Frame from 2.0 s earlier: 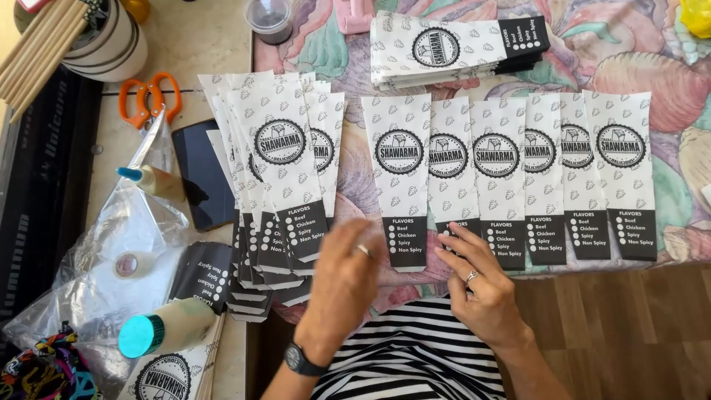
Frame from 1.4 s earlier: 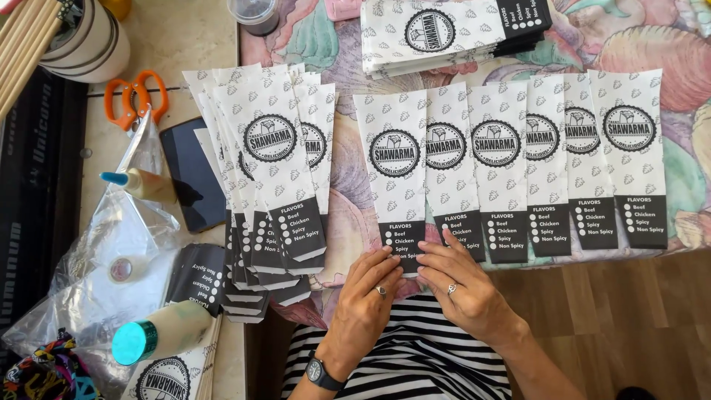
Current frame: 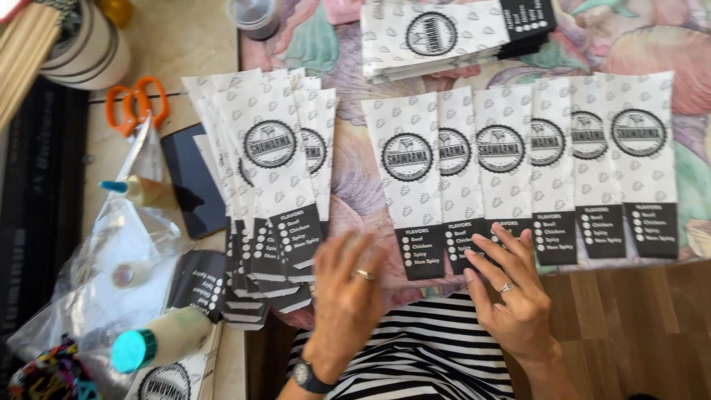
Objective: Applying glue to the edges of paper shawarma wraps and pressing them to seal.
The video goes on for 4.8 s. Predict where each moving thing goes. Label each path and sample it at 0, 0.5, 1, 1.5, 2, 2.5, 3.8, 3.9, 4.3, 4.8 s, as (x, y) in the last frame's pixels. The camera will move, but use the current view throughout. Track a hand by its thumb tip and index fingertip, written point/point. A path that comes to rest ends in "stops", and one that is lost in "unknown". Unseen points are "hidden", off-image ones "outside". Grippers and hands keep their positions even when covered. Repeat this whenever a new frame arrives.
shawarma paper wrapper: (277, 171) (362, 183) (359, 185) (361, 189) stops
shawarma paper wrapper: hidden (299, 178) (299, 178) (299, 178) (299, 178) (253, 183) (306, 197) (306, 197) (311, 196) (338, 185)
left hand: (372, 262)/(385, 247) (379, 274)/(395, 242) (375, 288)/(373, 272) (373, 276)/(370, 277) (331, 228)/(316, 201) (273, 223)/(268, 206) (317, 294)/(320, 286) (321, 295)/(319, 285) (317, 279)/(319, 275) (323, 276)/(328, 264)
right hand: (470, 268)/(468, 254) (424, 273)/(421, 254) (387, 289)/(386, 270) (386, 278)/(385, 274) (387, 278)/(383, 270) (389, 280)/(381, 269) (336, 293)/(334, 283) (339, 290)/(334, 284) (340, 279)/(340, 280) (441, 244)/(448, 235)

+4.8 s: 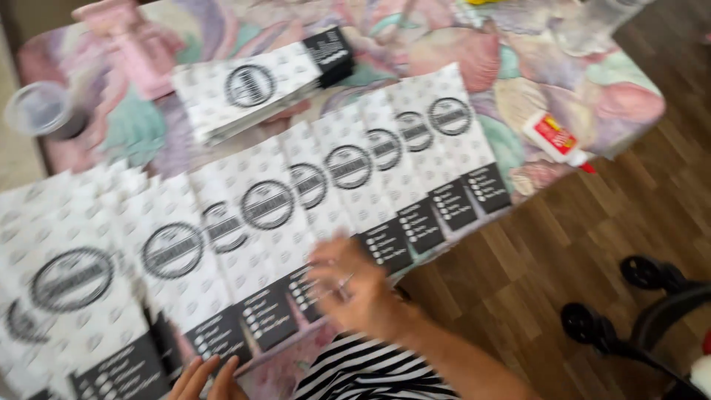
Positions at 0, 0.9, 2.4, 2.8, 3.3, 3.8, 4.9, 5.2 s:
white glue bottle with red nozzle: (554, 138) (589, 170) (551, 187) (548, 187) (580, 181) (532, 196) (511, 205) (528, 200)
left hand: (231, 368)/(231, 353) (479, 212)/(470, 192) (468, 190)/(472, 195) (457, 206)/(473, 193) (470, 198)/(473, 197) (451, 236)/(444, 221) (442, 237)/(439, 221) (446, 229)/(441, 220)
right hand: (312, 289)/(312, 279) (543, 199)/(576, 179) (521, 210)/(540, 202) (522, 207)/(535, 198) (559, 192)/(582, 177) (504, 217)/(526, 199) (483, 226)/(506, 215) (516, 213)/(538, 199)

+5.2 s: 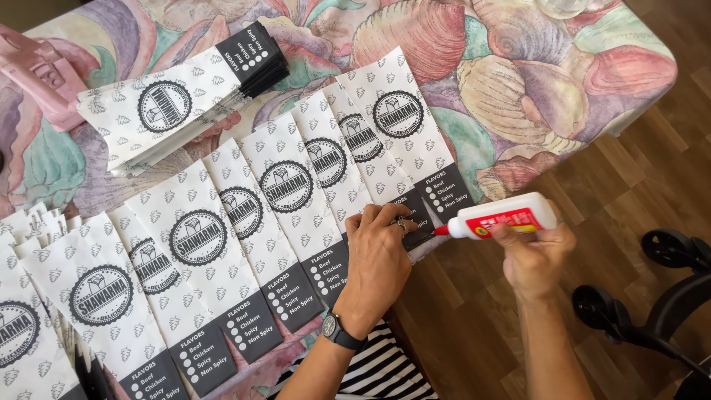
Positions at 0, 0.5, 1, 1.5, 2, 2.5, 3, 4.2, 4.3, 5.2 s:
white glue bottle with red nozzle: (500, 219) (478, 237) (437, 254) (428, 259) (478, 240) (387, 280) (415, 271) (330, 306) (337, 302) (391, 275)
left hand: (415, 243)/(410, 234) (380, 272)/(374, 256) (385, 276)/(374, 255) (366, 266)/(375, 261) (346, 266)/(359, 256) (345, 306)/(334, 277) (337, 293)/(336, 281) (304, 334)/(288, 309) (300, 331)/(288, 310) (264, 322)/(269, 305)
right hand: (496, 226)/(523, 210) (478, 245)/(489, 216) (426, 267)/(440, 248) (405, 273)/(429, 253) (480, 246)/(492, 230) (378, 299)/(387, 274) (406, 285)/(419, 263) (318, 326)/(329, 298) (329, 319)/(340, 296) (392, 284)/(404, 248)

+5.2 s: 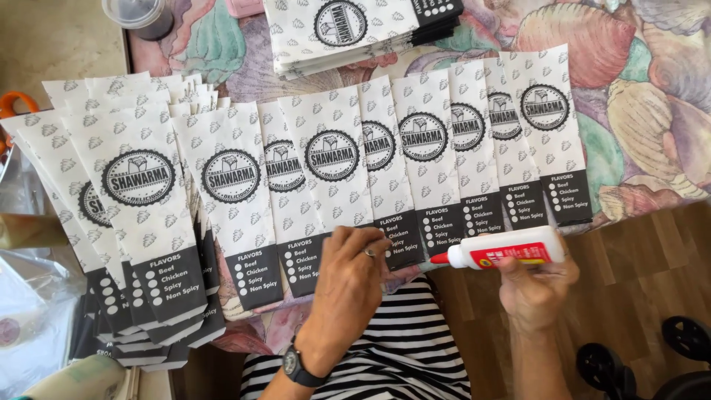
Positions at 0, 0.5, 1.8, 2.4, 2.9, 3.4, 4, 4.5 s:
white glue bottle with red nozzle: (504, 250) (409, 267) (435, 267) (337, 284) (351, 286) (391, 273) (277, 291) (313, 289)
left hand: (378, 252)/(387, 238) (357, 292)/(355, 258) (303, 273)/(310, 259) (299, 301)/(297, 272) (297, 291)/(297, 278) (274, 289)/(278, 273) (242, 324)/(244, 283) (250, 305)/(243, 284)
right hand: (506, 258)/(526, 230) (398, 281)/(408, 258) (435, 278)/(450, 258) (332, 300)/(341, 271) (346, 298)/(361, 272) (393, 278)/(406, 260) (277, 303)/(291, 279) (314, 299)/(331, 276)

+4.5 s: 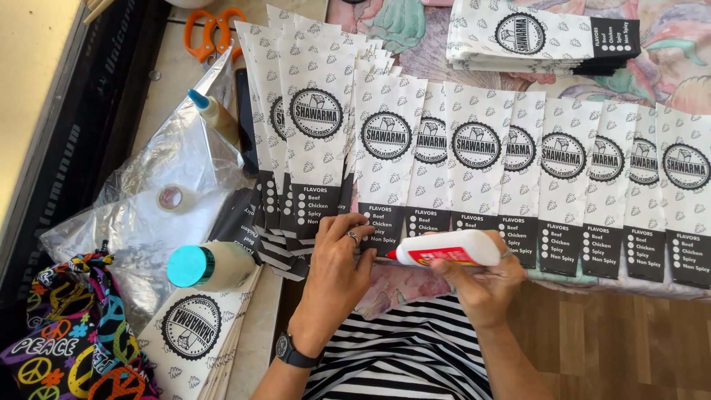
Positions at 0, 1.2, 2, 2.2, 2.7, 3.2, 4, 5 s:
white glue bottle with red nozzle: (447, 250) outside outside stops
shawarma paper wrapper: (688, 196) (688, 196) (709, 194) (703, 191) (686, 189) (675, 187) (706, 191) (698, 188)
left hand: (372, 249)/(371, 228) (619, 283)/(644, 277) (685, 285)/(673, 282) (680, 281)/(663, 281) (656, 275)/(661, 272) (664, 280)/(666, 267) (660, 279)/(680, 271) (640, 272)/(630, 276)
right hand: (436, 261)/(457, 247) outside outside outside (697, 266)/outside (706, 268)/outside outside (683, 279)/(680, 282)

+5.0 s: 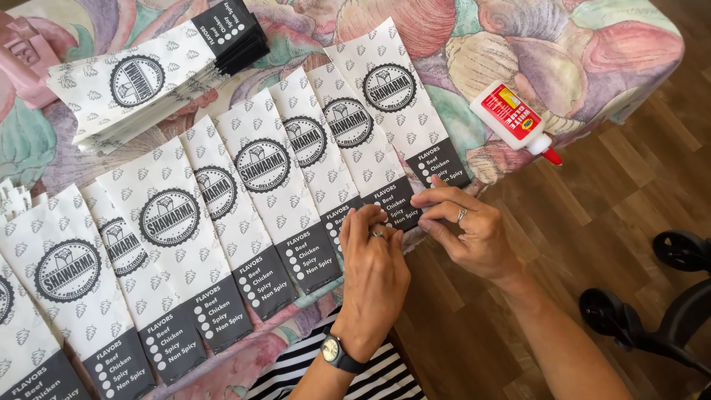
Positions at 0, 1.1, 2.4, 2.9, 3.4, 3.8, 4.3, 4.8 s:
left hand: (393, 231)/(395, 236) (393, 239)/(393, 231) (346, 257)/(349, 265) (329, 268)/(344, 245) (331, 263)/(345, 239) (333, 275)/(346, 241) (301, 295)/(299, 284) (303, 287)/(310, 286)
right hand: (420, 218)/(422, 221) (395, 216)/(408, 200) (373, 243)/(377, 248) (366, 238)/(369, 231) (368, 231)/(361, 227) (372, 238)/(349, 237) (335, 280)/(327, 269) (331, 268)/(332, 272)

